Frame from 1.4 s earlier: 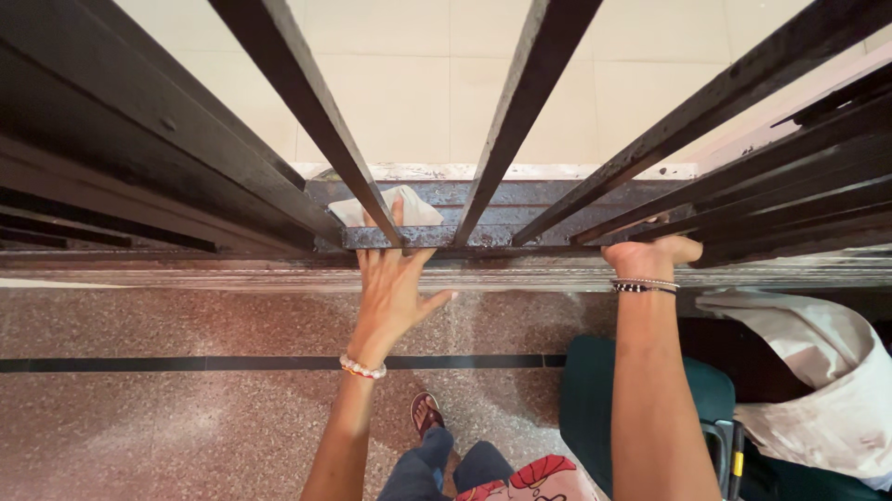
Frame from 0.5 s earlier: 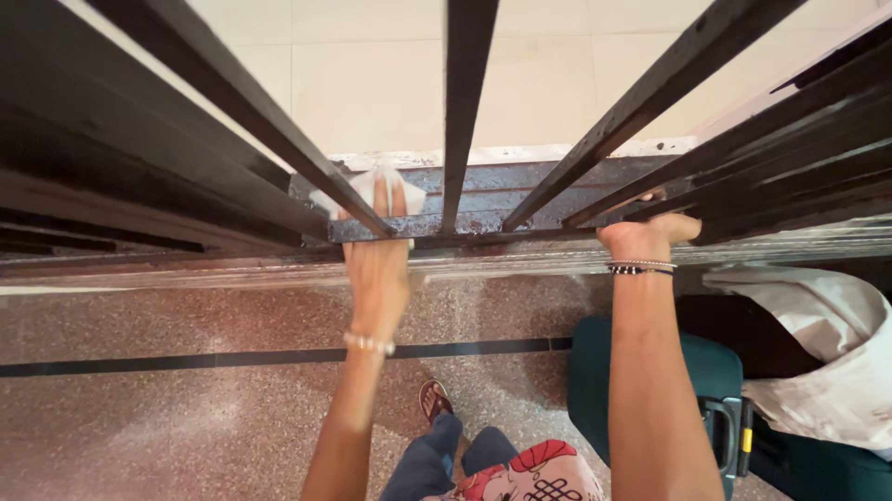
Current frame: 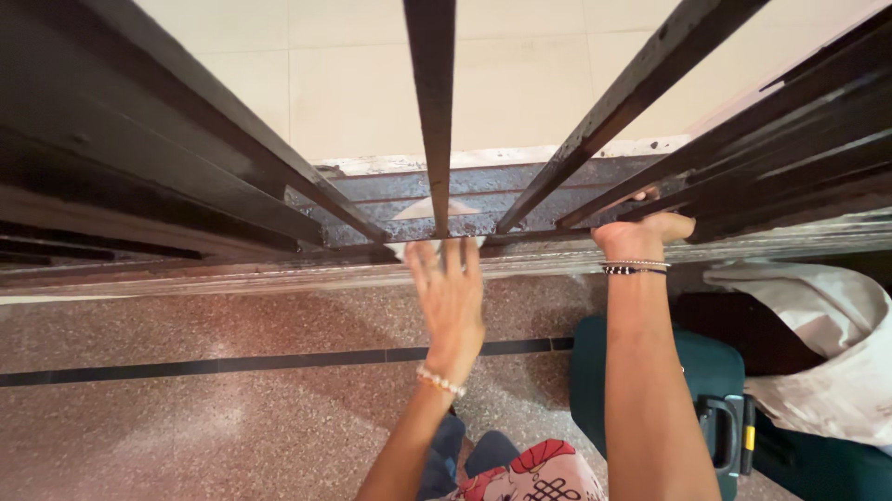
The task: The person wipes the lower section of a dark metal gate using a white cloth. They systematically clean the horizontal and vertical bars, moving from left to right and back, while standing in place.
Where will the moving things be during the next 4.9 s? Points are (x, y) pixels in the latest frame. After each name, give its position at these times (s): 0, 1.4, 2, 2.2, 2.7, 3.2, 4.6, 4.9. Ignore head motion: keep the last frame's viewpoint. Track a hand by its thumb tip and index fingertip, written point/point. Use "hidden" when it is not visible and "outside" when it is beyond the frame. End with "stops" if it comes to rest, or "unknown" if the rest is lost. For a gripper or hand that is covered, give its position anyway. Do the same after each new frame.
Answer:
small white cloth: (435, 223) (544, 209) (411, 209) (503, 199) (426, 201) (396, 225) (411, 203) (438, 228)
left hand: (452, 296)/(465, 229) (521, 265)/(577, 220) (441, 265)/(449, 222) (519, 245)/(539, 226) (448, 239)/(454, 183) (406, 292)/(407, 222) (456, 267)/(445, 190) (465, 305)/(455, 229)
right hand: (685, 203)/(664, 188) (692, 206)/(668, 161) (683, 207)/(661, 193) (683, 203)/(659, 168) (687, 208)/(662, 172) (687, 207)/(666, 167) (686, 201)/(666, 191) (689, 200)/(666, 178)

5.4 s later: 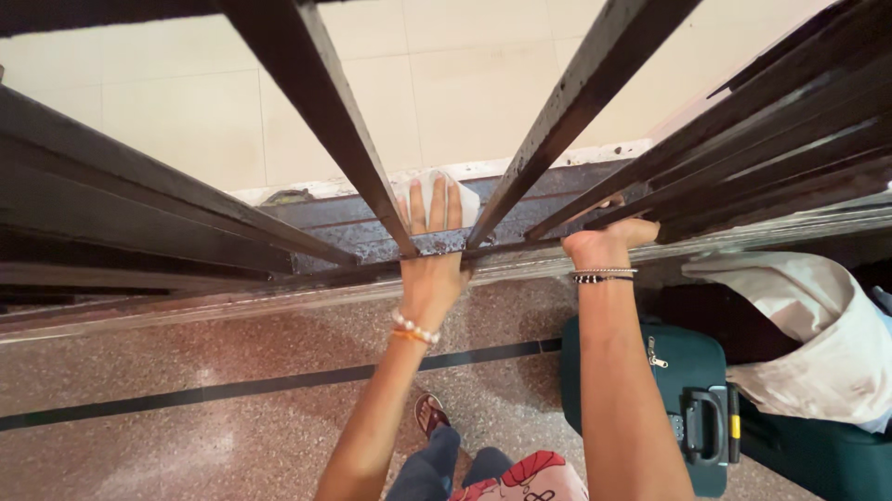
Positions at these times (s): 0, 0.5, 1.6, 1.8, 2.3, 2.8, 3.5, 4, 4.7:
small white cloth: (433, 203) (452, 208) (511, 240) (527, 205) (389, 214) (368, 250) (356, 246) (464, 213) (361, 214)
left hand: (474, 271)/(449, 182) (477, 250)/(498, 203) (530, 297)/(550, 244) (535, 251)/(554, 207) (426, 287)/(415, 209) (430, 322)/(385, 248) (418, 329)/(374, 245) (510, 310)/(499, 230) (418, 289)/(387, 198)
right hand: (656, 203)/(629, 168) (653, 205)/(626, 172) (660, 206)/(634, 176) (657, 201)/(633, 164) (658, 207)/(634, 195) (661, 210)/(631, 197) (659, 207)/(637, 188) (657, 201)/(635, 194) (661, 206)/(631, 195)

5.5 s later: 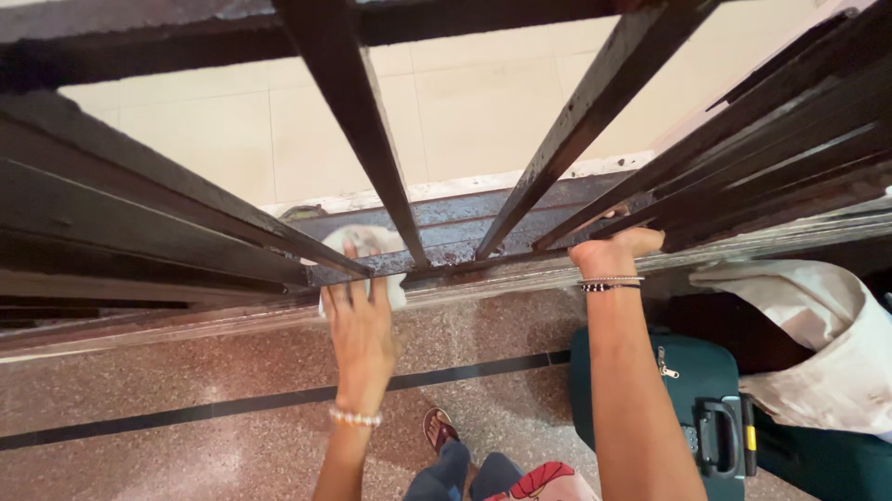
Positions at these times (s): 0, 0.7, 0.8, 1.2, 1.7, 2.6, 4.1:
small white cloth: (362, 259) (365, 253) (376, 263) (355, 226) (440, 238) (501, 246) (480, 240)
left hand: (403, 336)/(371, 248) (409, 326)/(378, 243) (417, 338)/(387, 263) (411, 291)/(372, 203) (452, 313)/(462, 231) (495, 323)/(513, 248) (502, 329)/(504, 255)
right hand: (659, 212)/(637, 196) (660, 213)/(634, 203) (658, 213)/(634, 201) (654, 219)/(631, 199) (661, 214)/(631, 179) (644, 224)/(604, 205) (645, 227)/(608, 211)

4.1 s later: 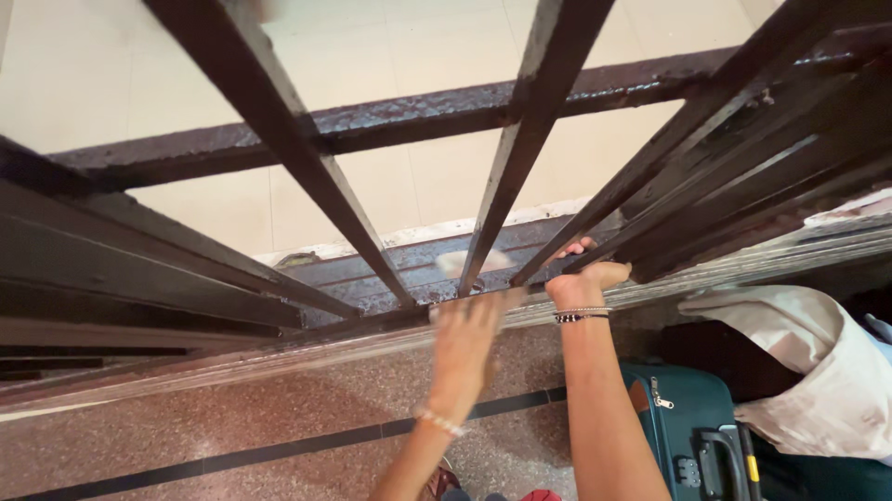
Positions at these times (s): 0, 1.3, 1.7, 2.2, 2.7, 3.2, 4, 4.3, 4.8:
small white cloth: (474, 277) (529, 257) (462, 299) (466, 261) (403, 290) (356, 285) (500, 282) (504, 299) (518, 277)
left hand: (497, 364)/(497, 291) (539, 324)/(541, 243) (449, 359)/(480, 298) (485, 295)/(488, 253) (438, 360)/(418, 282) (405, 343)/(375, 269) (533, 354)/(521, 285) (489, 371)/(492, 344) (282, 294)/(245, 264)
right hand: (631, 260)/(594, 246) (637, 260)/(601, 248) (639, 260)/(598, 248) (634, 255)/(602, 248) (633, 253)/(604, 244) (636, 260)/(600, 247) (631, 284)/(589, 281) (539, 337)/(557, 308) (493, 297)/(491, 259)

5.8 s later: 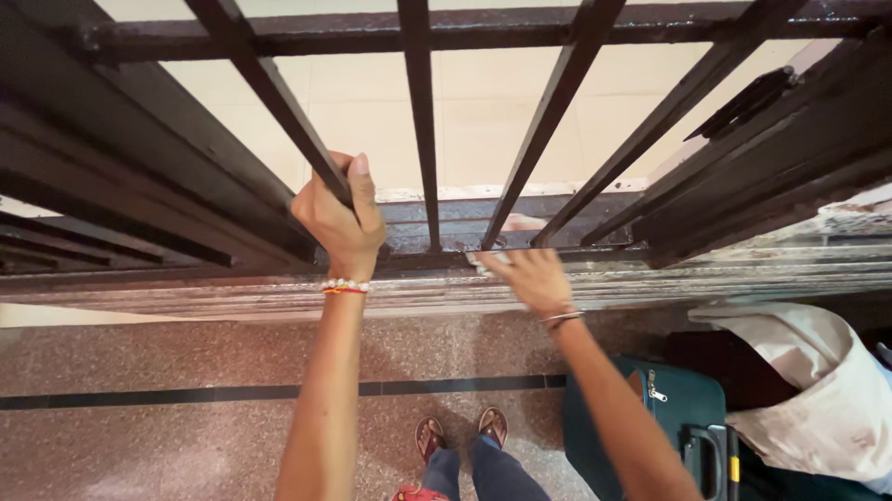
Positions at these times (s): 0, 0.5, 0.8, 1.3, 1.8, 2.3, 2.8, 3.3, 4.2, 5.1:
small white cloth: (509, 238) (582, 299) (703, 144) (592, 221) (853, 111) (680, 206) (778, 162) (650, 192) (598, 173) (531, 136)
left hand: (358, 153)/(357, 169) (352, 151)/(352, 163) (354, 154)/(357, 167) (363, 157)/(365, 172) (358, 156)/(359, 169) (366, 151)/(367, 169) (361, 151)/(361, 166) (366, 152)/(367, 162) (373, 153)/(374, 161) (373, 155)/(376, 166)
right hand: (519, 266)/(478, 250) (586, 297)/(611, 275) (739, 163)/(799, 129) (604, 217)/(633, 206) (882, 146)/outside (669, 198)/(722, 208) (747, 201)/(832, 211) (642, 190)/(689, 187) (590, 171)/(595, 150) (538, 131)/(565, 98)

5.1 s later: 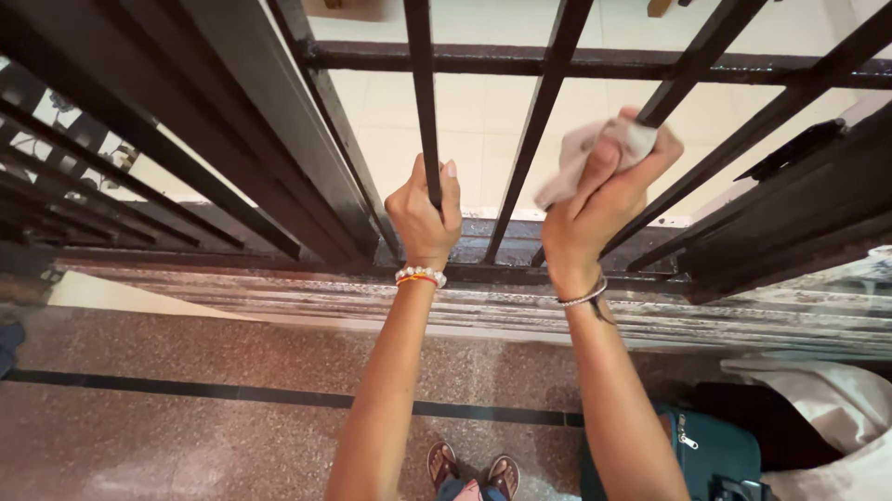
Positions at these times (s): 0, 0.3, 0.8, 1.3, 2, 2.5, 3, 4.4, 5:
small white cloth: (596, 156) (542, 235) (544, 217) (490, 222) (644, 204) (539, 233) (700, 234) (676, 242) outside
left hand: (447, 160)/(446, 171) (449, 160)/(448, 170) (447, 161)/(446, 172) (450, 165)/(447, 172) (446, 162)/(442, 177) (443, 165)/(439, 180) (437, 165)/(435, 180) (439, 173)/(437, 185) (433, 172)/(431, 189)
right hand: (608, 150)/(633, 125) (550, 223)/(565, 211) (540, 235)/(587, 200) (497, 203)/(497, 196) (626, 230)/(675, 196) (548, 224)/(564, 211) (684, 258)/(749, 235) (697, 233)/(722, 225) outside

